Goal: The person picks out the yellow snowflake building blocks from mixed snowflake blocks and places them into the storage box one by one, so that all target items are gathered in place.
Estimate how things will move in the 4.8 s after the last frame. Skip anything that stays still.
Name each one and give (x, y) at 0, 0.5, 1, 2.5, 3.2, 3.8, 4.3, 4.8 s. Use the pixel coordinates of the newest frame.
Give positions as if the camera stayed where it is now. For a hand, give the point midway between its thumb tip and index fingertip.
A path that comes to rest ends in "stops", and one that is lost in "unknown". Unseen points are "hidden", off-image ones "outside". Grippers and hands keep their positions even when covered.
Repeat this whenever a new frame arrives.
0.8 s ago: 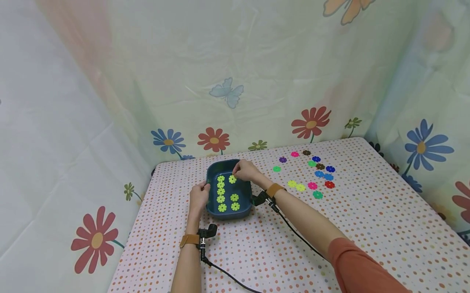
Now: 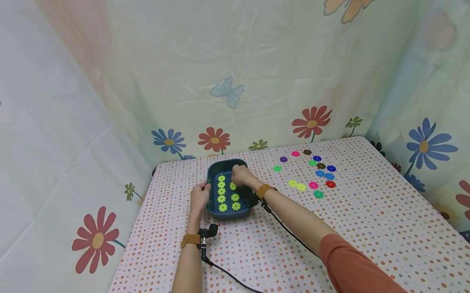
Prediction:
right hand: (246, 179) (243, 181) (243, 182) (244, 173) (277, 169) (304, 174) (309, 179) (303, 184)

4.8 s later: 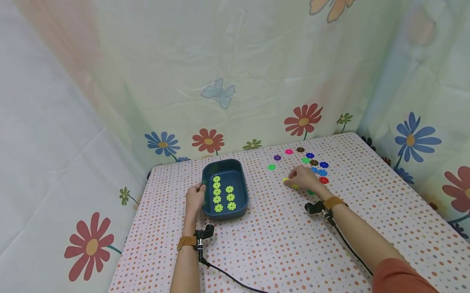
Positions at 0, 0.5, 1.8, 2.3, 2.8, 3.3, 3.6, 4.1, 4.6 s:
yellow snowflake block: (286, 181) (285, 180) (274, 166) (250, 163) (231, 168) (226, 174) (227, 179) stops
right hand: (297, 181) (296, 180) (288, 164) (262, 160) (244, 164) (239, 171) (240, 173) (237, 174) (236, 174)

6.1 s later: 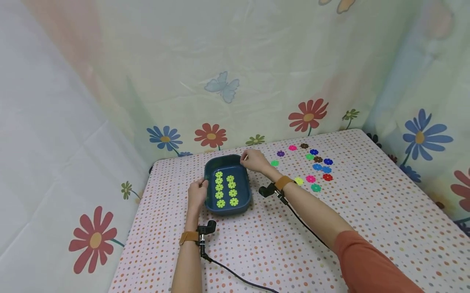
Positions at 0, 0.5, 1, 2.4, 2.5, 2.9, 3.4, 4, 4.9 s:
yellow snowflake block: (298, 181) (298, 181) (298, 181) (297, 178) (296, 175) (276, 164) (245, 160) (228, 165) (228, 171)
right hand: (252, 162) (284, 163) (307, 171) (309, 175) (308, 172) (288, 161) (258, 157) (242, 162) (239, 164)

